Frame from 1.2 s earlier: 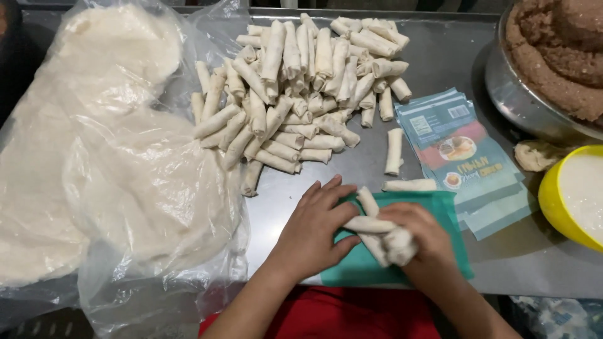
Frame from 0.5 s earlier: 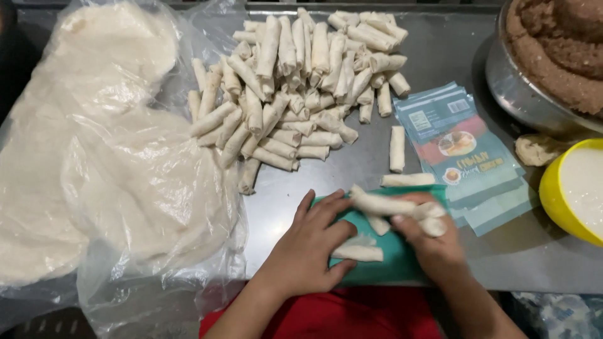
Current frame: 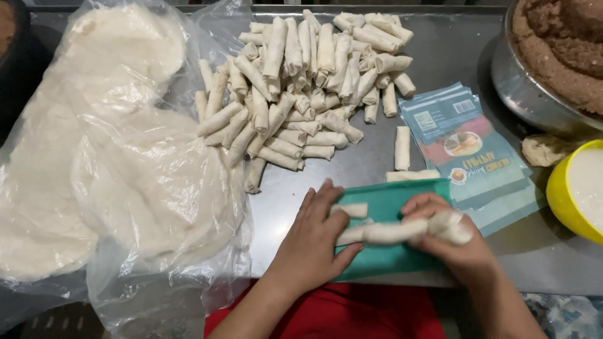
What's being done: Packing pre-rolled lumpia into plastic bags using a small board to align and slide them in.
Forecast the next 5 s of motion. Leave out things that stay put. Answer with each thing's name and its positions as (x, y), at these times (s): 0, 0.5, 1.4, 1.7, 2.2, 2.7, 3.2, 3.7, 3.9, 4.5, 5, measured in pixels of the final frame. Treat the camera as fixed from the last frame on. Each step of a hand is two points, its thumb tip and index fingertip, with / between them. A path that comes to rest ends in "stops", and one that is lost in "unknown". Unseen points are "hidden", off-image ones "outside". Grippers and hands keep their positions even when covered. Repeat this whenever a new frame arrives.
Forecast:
handful of lumpia rolls: (405, 228) (373, 230) (370, 233) (358, 238) (347, 219) stops
single lumpia roll: (413, 175) (413, 175) (413, 175) (413, 175) (407, 192) (337, 259) stops
single lumpia roll: (402, 148) (402, 148) (402, 148) (402, 148) (402, 148) (402, 148) (397, 146) (382, 195) stops
handful of lumpia rolls: hidden hidden hidden hidden hidden hidden hidden hidden hidden (376, 156) (393, 225)
left hand: (359, 248)/(347, 227) (365, 248)/(364, 194) (360, 240)/(354, 182) (338, 223)/(313, 176) (374, 256)/(361, 194) (329, 187)/(327, 163) (396, 276)/(366, 188) (366, 254)/(346, 191) (365, 252)/(345, 191) (364, 248)/(345, 188) (374, 263)/(345, 182)
right hand: (409, 239)/(405, 221) (392, 247)/(381, 228) (387, 263)/(384, 245) (379, 233)/(382, 189) (427, 209)/(426, 203) (379, 246)/(381, 214) (398, 165)/(403, 141) (393, 172)/(392, 162) (323, 79)/(321, 43) (381, 158)/(372, 138) (407, 239)/(401, 197)

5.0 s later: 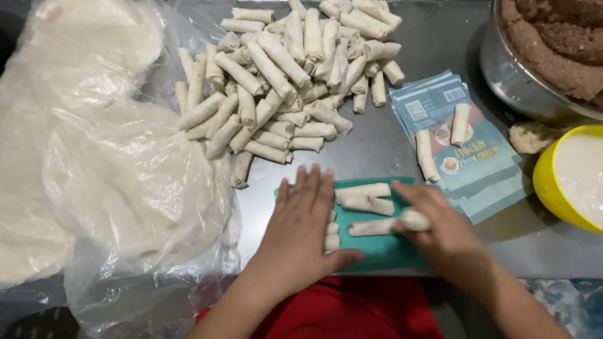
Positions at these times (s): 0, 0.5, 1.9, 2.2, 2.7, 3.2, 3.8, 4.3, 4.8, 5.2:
single lumpia roll: (427, 155) (427, 155) (424, 161) (378, 238) (381, 242) stops
single lumpia roll: (461, 123) (461, 123) (461, 123) (461, 123) (439, 168) (376, 255) stops
printed teal plastic bag: (452, 134) (452, 134) (452, 134) (452, 134) (452, 134) (452, 134) (454, 134) (402, 186) (395, 212) (426, 198)
left hand: (366, 256)/(335, 175) (364, 224)/(366, 177) (374, 239)/(369, 177) (381, 245)/(372, 178) (381, 255)/(369, 176) (349, 203)/(344, 146) (387, 270)/(381, 181) (368, 208)/(370, 206) (383, 221)/(349, 233) (362, 211)/(360, 211)
right hand: (398, 230)/(392, 189) (405, 241)/(406, 227) (428, 185)/(432, 169) (395, 251)/(404, 242) (446, 188)/(457, 181) (401, 227)/(402, 180) (450, 169)/(450, 169) (395, 236)/(394, 201) (396, 248)/(429, 245) (410, 231)/(410, 240)

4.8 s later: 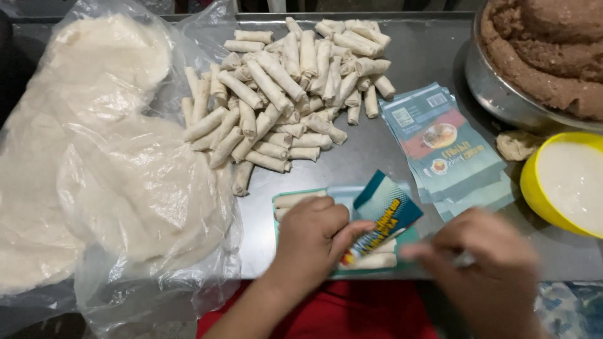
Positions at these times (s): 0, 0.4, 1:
printed teal plastic bag: (381, 217) (409, 204) (397, 181)
left hand: (373, 228)/(342, 240) (354, 218)/(352, 218) (371, 232)/(385, 197)
right hand: (387, 254)/(418, 250) (401, 238)/(402, 247) (384, 246)/(384, 231)

